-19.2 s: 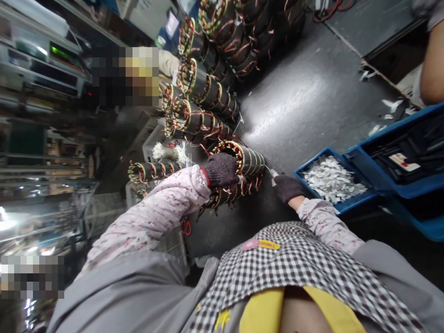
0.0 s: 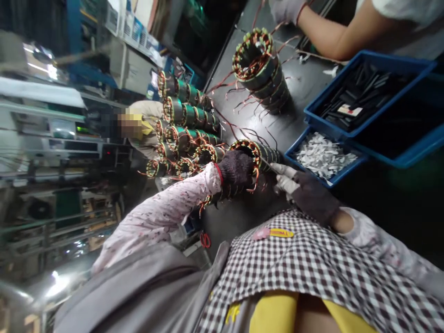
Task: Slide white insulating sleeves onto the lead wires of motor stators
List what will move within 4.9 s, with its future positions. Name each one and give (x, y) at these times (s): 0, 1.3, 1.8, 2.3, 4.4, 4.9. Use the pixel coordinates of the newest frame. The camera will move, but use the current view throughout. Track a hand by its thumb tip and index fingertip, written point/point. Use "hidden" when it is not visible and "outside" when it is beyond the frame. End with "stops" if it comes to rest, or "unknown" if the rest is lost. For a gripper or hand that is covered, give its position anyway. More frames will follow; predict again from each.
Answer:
stack of wound motor stators: (254, 161) (253, 158) (254, 157) (254, 158) (254, 153) (253, 151)
thin metal pick tool: (266, 163) (268, 165) (277, 169) (272, 166) hidden hidden
left hand: (248, 179)/(244, 174) (249, 175)/(243, 168) (250, 176)/(242, 168) (250, 173)/(243, 166) (250, 170)/(241, 163) (251, 157)/(245, 158)
right hand: (277, 180)/(269, 167) (270, 174)/(265, 167) (284, 184)/(280, 174) (273, 175)/(266, 167) unknown

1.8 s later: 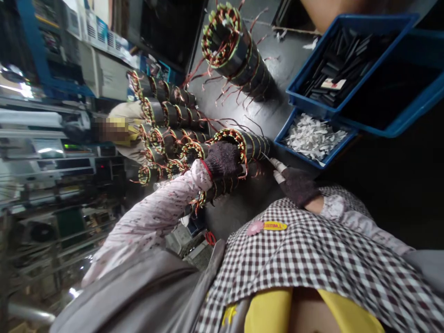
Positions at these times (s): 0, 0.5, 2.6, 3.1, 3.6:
left hand: (241, 169)/(232, 162) (240, 166)/(233, 160) (241, 163)/(231, 157) (239, 149)/(235, 151) (239, 150)/(234, 151)
right hand: (276, 173)/(272, 163) (265, 165)/(257, 158) unknown

